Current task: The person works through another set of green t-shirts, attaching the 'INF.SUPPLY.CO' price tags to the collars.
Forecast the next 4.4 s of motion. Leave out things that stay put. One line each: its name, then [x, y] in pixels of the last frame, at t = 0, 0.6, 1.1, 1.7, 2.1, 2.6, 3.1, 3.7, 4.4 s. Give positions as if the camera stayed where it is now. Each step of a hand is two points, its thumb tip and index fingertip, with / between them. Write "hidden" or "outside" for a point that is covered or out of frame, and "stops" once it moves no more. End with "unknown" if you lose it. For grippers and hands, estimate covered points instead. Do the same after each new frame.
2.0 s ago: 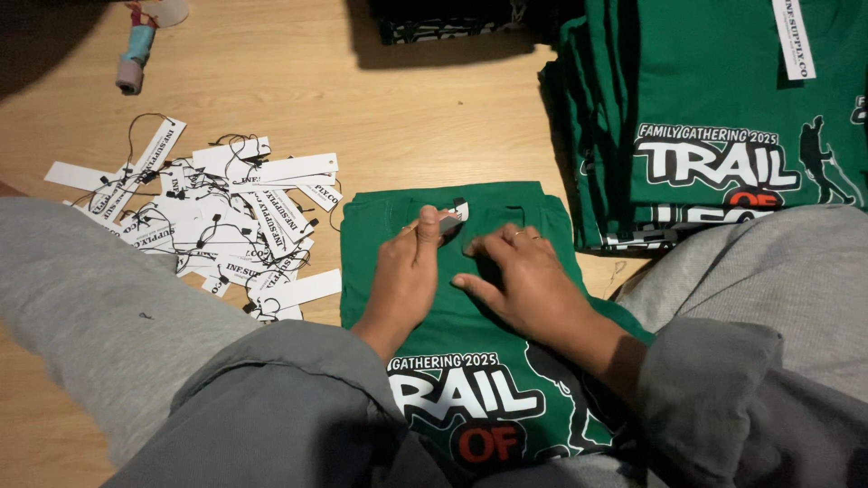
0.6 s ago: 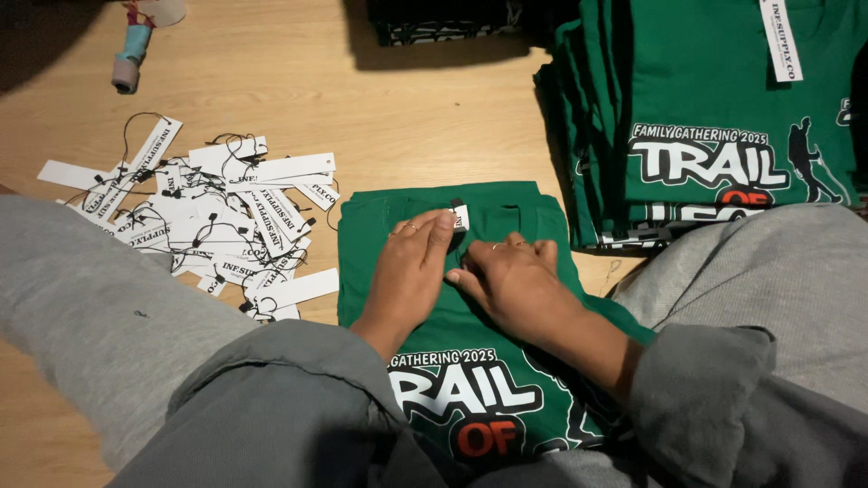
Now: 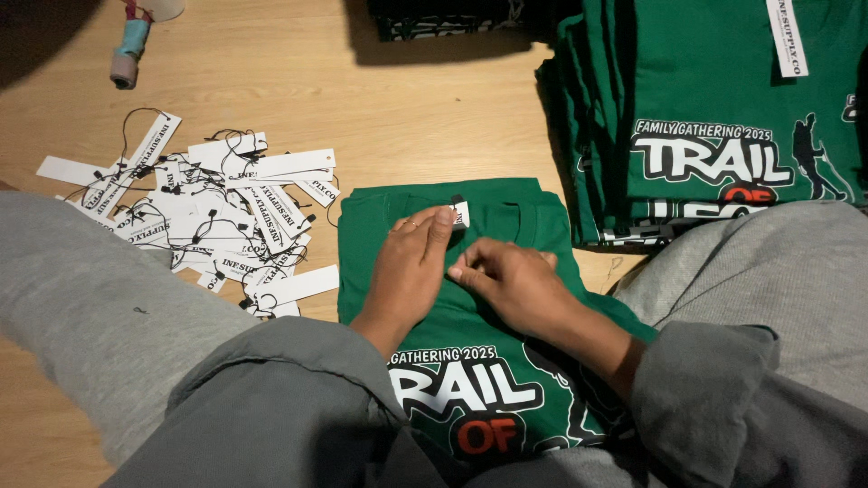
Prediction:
white INF.SUPPLY.CO tag with string: [458, 216] [458, 216] [459, 217] [459, 217] [473, 243] [473, 241] [466, 229] [462, 239] [458, 236]
left hand: [447, 214]/[460, 216] [448, 216]/[456, 219] [448, 214]/[458, 218] [449, 217]/[459, 220] [468, 239]/[463, 231] [477, 243]/[460, 208] [479, 268]/[461, 214] [457, 264]/[461, 232] [452, 259]/[459, 230]
right hand: [452, 274]/[460, 273] [450, 264]/[483, 292] [462, 299]/[484, 276] [461, 282]/[472, 287] [492, 240]/[493, 230] [507, 200]/[501, 198] [486, 197]/[493, 201] [486, 197]/[492, 193] [482, 213]/[473, 205]

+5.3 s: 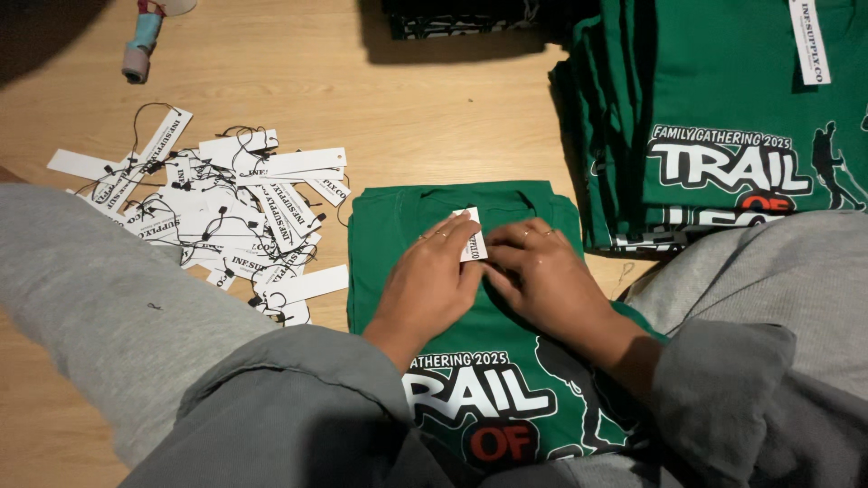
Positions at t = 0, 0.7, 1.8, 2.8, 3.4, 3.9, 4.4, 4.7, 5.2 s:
green printed t-shirt: [477, 324] [477, 324] [476, 322] [475, 322] [475, 322] [476, 320] [479, 307] [480, 308] [533, 263]
white INF.SUPPLY.CO tag with string: [472, 237] [469, 244] [469, 245] [469, 245] [469, 245] [469, 245] [468, 229] [469, 229] [522, 170]
left hand: [470, 260]/[478, 229] [466, 235]/[478, 232] [476, 244]/[464, 206] [370, 229]/[348, 222] [368, 213]/[355, 208] [373, 227]/[379, 193] [376, 248]/[383, 221] [390, 254]/[387, 219] [428, 181]/[445, 139]
right hand: [489, 273]/[482, 262] [464, 297]/[486, 283] [530, 263]/[520, 231] [543, 240]/[553, 220] [549, 228]/[551, 204] [560, 242]/[583, 198] [561, 232]/[547, 201] [559, 258]/[547, 210] [619, 197]/[599, 143]

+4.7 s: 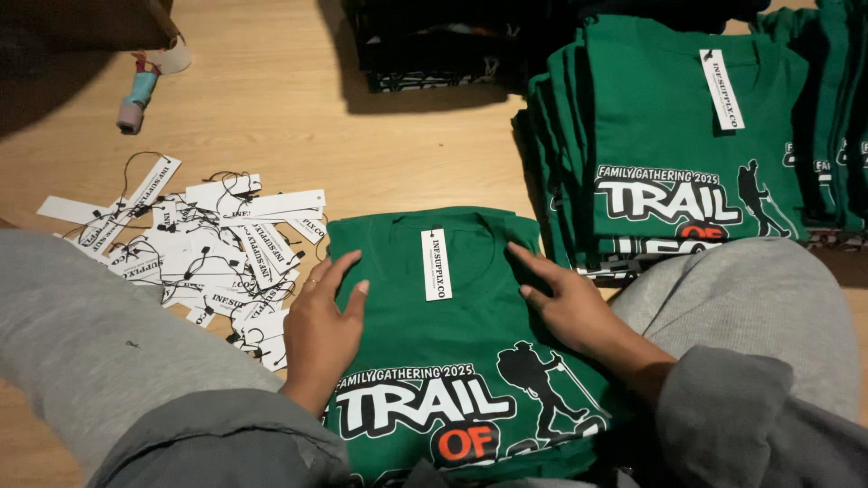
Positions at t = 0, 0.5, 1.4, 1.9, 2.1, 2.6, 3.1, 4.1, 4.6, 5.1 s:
green printed t-shirt: [448, 339] [489, 294] [705, 123] [700, 126] [702, 127] [714, 127] stops
white INF.SUPPLY.CO tag with string: [435, 264] [476, 210] [728, 33] [721, 44] [721, 58] stops
left hand: [361, 289]/[359, 257] [392, 221]/[405, 184] [655, 47]/outside [647, 112]/[614, 26] [656, 136]/[626, 46] [499, 184]/[467, 144] [468, 293]/[433, 245] [297, 295]/[281, 299] [302, 294]/[284, 301] [299, 293]/[272, 306]
right hand: [521, 289]/[508, 245] [569, 232]/[548, 185] [811, 79]/[837, 18] [779, 124]/[772, 109] [765, 134]/[773, 117] [655, 160]/[707, 89] [481, 335]/[464, 278] [458, 318]/[441, 284] stops

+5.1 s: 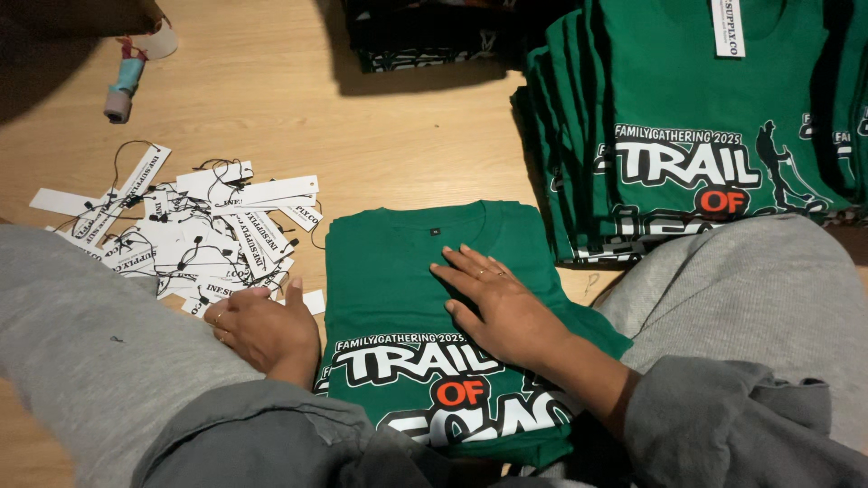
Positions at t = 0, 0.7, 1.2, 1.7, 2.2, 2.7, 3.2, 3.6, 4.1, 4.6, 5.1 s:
white INF.SUPPLY.CO tag with string: [311, 302] [311, 302] [311, 302] [311, 302] [311, 302] [292, 310] [254, 257] [332, 236] [427, 244] [385, 241] [360, 241]
left hand: [291, 284]/[264, 297] [285, 285]/[287, 292] [460, 285]/[449, 287] [423, 266]/[427, 264] [255, 288]/[249, 264] [278, 315]/[233, 308] [250, 273]/[233, 282] [350, 242]/[357, 253] [442, 252]/[443, 259] [412, 250]/[410, 251] [395, 240]/[386, 249]
right hand: [450, 305]/[433, 272] [449, 306]/[432, 271] [461, 302]/[449, 255] [454, 293]/[454, 283] [459, 289]/[457, 281] [461, 290]/[455, 283] [461, 290]/[457, 282] [452, 290]/[443, 265] [452, 301]/[455, 288] [489, 246]/[481, 248] [506, 238]/[502, 241]

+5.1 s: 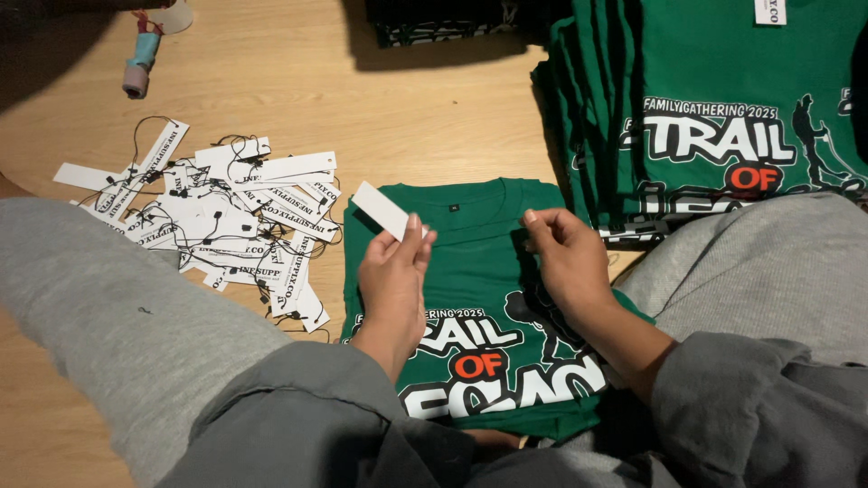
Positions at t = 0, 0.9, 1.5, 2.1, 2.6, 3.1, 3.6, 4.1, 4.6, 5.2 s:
white INF.SUPPLY.CO tag with string: [385, 213] [421, 216] [423, 211] [429, 200] stops
left hand: [416, 216]/[405, 226] [502, 243]/[494, 231] [481, 242]/[481, 239] [449, 218]/[446, 217] [441, 204]/[440, 204] [438, 202]/[435, 201] [443, 204]/[440, 202] stops
right hand: [528, 215]/[522, 219] [494, 241]/[488, 240] [496, 238]/[492, 243] [462, 213]/[451, 202] [458, 199]/[458, 198] [459, 206]/[457, 200] stops

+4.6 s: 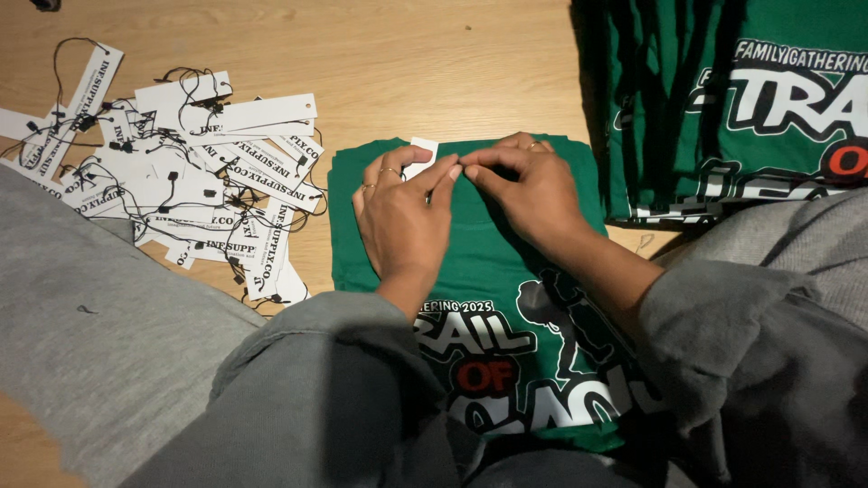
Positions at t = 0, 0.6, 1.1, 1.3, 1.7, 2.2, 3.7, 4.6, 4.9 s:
white INF.SUPPLY.CO tag with string: [419, 163] [425, 168] [430, 164] [432, 169] [432, 171] [435, 170] [483, 218] [452, 192] [452, 194]
left hand: [453, 173]/[453, 167] [453, 171]/[450, 165] [455, 175]/[456, 166] [454, 173]/[453, 167] [453, 177]/[451, 170] [457, 174]/[456, 169] [516, 256]/[454, 196] [439, 216]/[453, 200] [434, 211]/[450, 197]
right hand: [467, 172]/[466, 160] [470, 176]/[474, 163] [470, 172]/[471, 161] [467, 172]/[470, 162] [468, 170]/[468, 163] [498, 147]/[497, 146] [547, 196]/[543, 191] [507, 198]/[502, 183] [485, 230]/[474, 211]

